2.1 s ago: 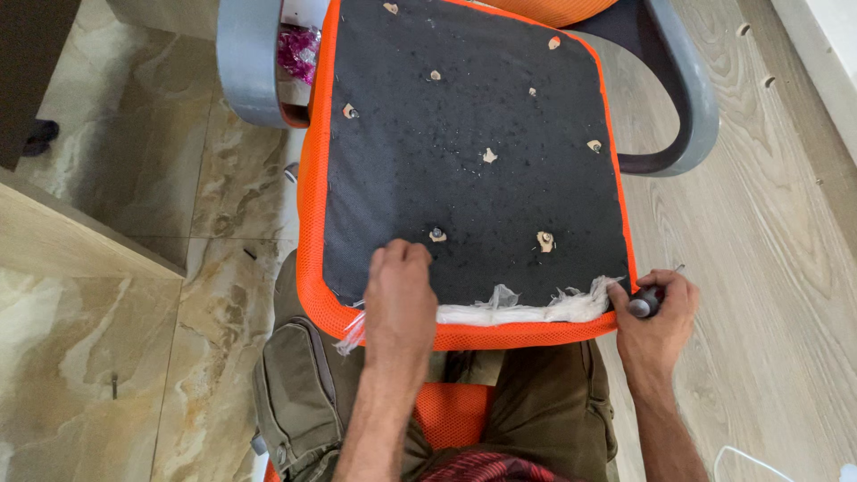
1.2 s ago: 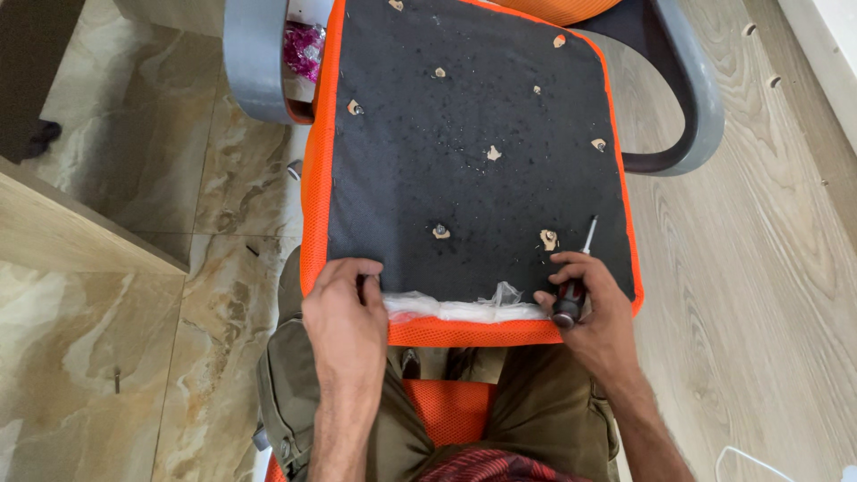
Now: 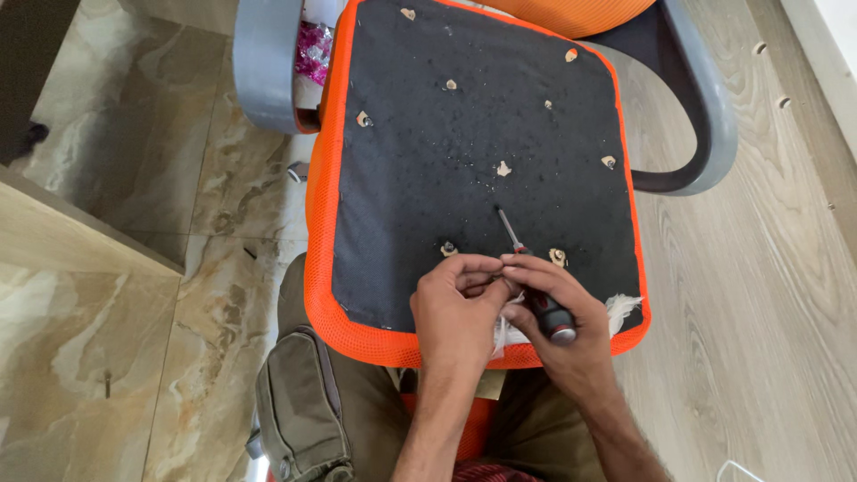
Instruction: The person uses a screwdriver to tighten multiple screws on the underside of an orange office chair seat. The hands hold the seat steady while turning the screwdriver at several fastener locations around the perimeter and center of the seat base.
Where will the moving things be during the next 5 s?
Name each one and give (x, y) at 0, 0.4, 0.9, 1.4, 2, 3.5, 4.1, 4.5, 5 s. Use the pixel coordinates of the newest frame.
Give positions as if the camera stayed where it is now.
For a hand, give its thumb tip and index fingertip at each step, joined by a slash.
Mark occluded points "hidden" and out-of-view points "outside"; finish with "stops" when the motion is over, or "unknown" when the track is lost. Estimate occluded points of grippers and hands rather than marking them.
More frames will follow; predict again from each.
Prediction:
red and black screwdriver: (533, 284) (557, 241) (501, 240) (539, 240) (581, 221) (680, 232) (681, 249) (682, 265) (683, 247)
small dark screw: hidden (523, 229) hidden hidden hidden (234, 110) (232, 130) (231, 151) (264, 103)
left hand: (509, 274)/(499, 264) (516, 231)/(511, 225) (584, 246)/(582, 238) (550, 239)/(541, 198) (359, 191)/(314, 206) (305, 125)/(237, 121) (303, 143)/(238, 143) (300, 169)/(229, 164) (300, 97)/(272, 107)
right hand: (501, 311)/(507, 271) (533, 245)/(532, 220) (578, 220)/(550, 224) (574, 225)/(559, 224) (616, 204)/(604, 204) (666, 193)/(679, 205) (669, 212)/(681, 226) (664, 232)/(682, 251) (680, 209)/(677, 216)

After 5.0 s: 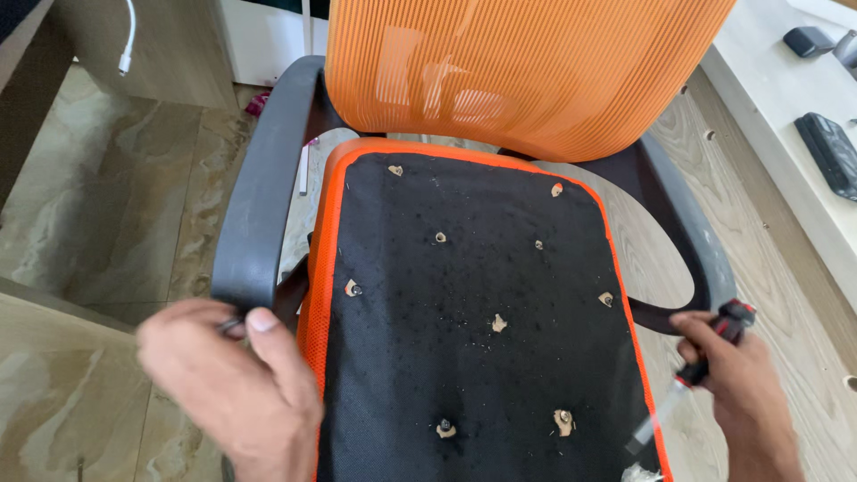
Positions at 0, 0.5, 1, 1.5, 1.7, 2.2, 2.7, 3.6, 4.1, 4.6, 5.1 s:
red and black screwdriver: (692, 372) (529, 316) (532, 318) (519, 334) (519, 334) (519, 334) (519, 334) (602, 273) (639, 225) (619, 225) (621, 219)
small dark screw: (232, 323) (371, 302) (459, 288) (521, 279) (533, 252) (532, 245) (533, 244) (533, 244) (548, 241) stops
left hand: (272, 307)/(241, 316) (419, 252)/(420, 232) (451, 237)/(455, 227) (516, 272)/(513, 260) (518, 276)/(516, 266) (515, 279)/(513, 269) (513, 279)/(511, 268) (485, 262)/(486, 249) (537, 280)/(531, 239) stops
right hand: (683, 321)/(679, 323) (521, 283)/(526, 289) (514, 285)/(523, 295) (526, 292)/(525, 284) (548, 262)/(546, 248) (538, 246)/(540, 238) (542, 254)/(551, 237) (612, 253)/(611, 248) (669, 224)/(675, 216) (638, 222)/(654, 214) (641, 216)/(657, 208)

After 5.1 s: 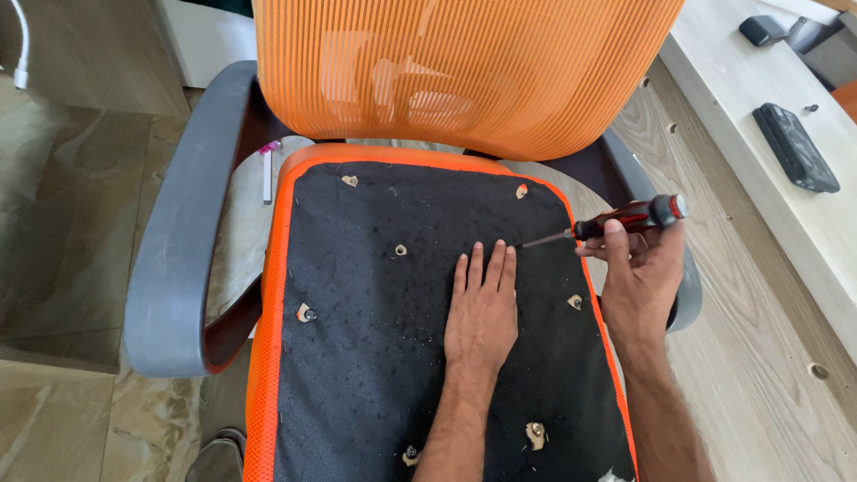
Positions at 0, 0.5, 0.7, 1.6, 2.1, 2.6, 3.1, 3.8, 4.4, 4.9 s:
red and black screwdriver: (595, 228) (593, 228) (593, 226) (580, 201) (573, 201) (576, 205) (575, 204) (577, 209) (578, 210) (582, 214)
right hand: (615, 222)/(631, 213) (614, 222)/(631, 211) (611, 219)/(631, 210) (583, 196)/(596, 170) (574, 193)/(590, 173) (570, 199)/(596, 179) (575, 206)/(585, 182) (573, 209)/(583, 193) stops

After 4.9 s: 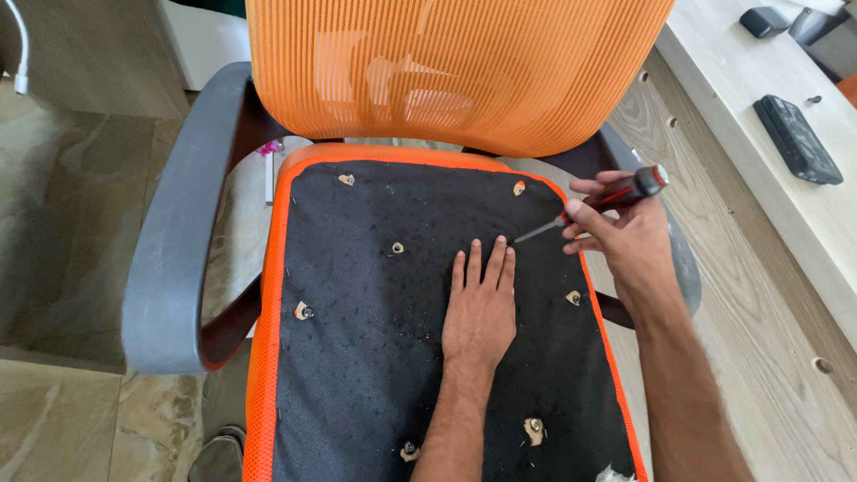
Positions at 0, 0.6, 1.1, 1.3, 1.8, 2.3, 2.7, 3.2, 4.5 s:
right hand: (577, 203)/(585, 190) (579, 203)/(598, 186) (575, 209)/(585, 190) (576, 208)/(588, 183) (584, 211)/(589, 202) (591, 217)/(597, 194) (584, 211)/(586, 200) (579, 216)/(585, 195) (575, 218)/(576, 211)

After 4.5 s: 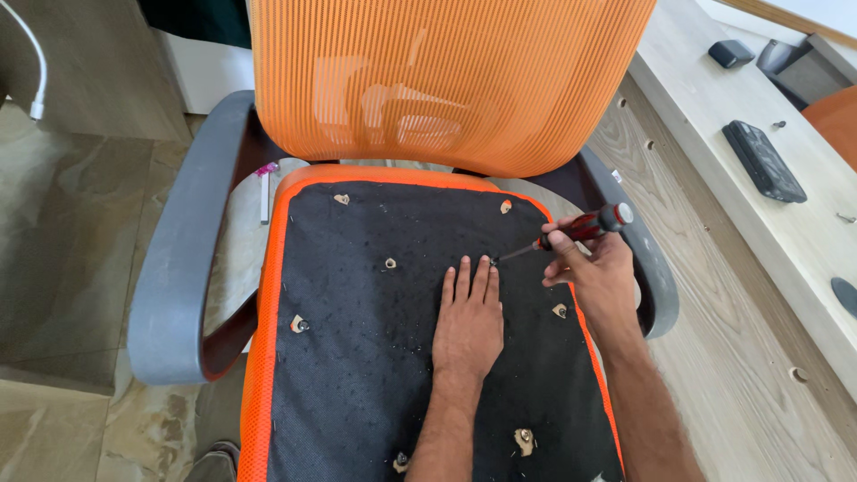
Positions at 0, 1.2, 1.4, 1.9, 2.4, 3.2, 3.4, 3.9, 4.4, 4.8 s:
right hand: (554, 233)/(555, 227) (571, 235)/(576, 220) (572, 234)/(584, 213) (557, 240)/(562, 223) (562, 234)/(573, 216) (556, 242)/(560, 232) (560, 244)/(568, 226) (561, 243)/(568, 230) (563, 247)/(570, 232) (559, 246)/(563, 234)

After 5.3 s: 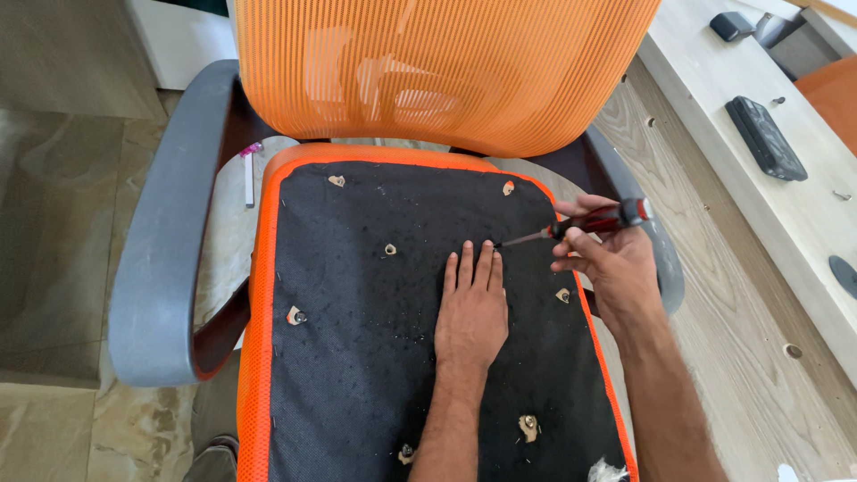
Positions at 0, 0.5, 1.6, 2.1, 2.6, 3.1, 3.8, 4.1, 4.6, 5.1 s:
red and black screwdriver: (566, 229) (569, 231) (569, 230) (563, 219) (563, 225) (553, 221) (550, 215) (547, 222) (554, 217) (550, 211)
right hand: (569, 231)/(577, 208) (570, 227)/(571, 218) (582, 222)/(587, 208) (613, 159)/(620, 199) (593, 188)/(584, 203) (576, 175)/(577, 216) (556, 166)/(569, 181) (545, 202)/(546, 220) (571, 169)/(584, 208) (566, 157)/(568, 194)

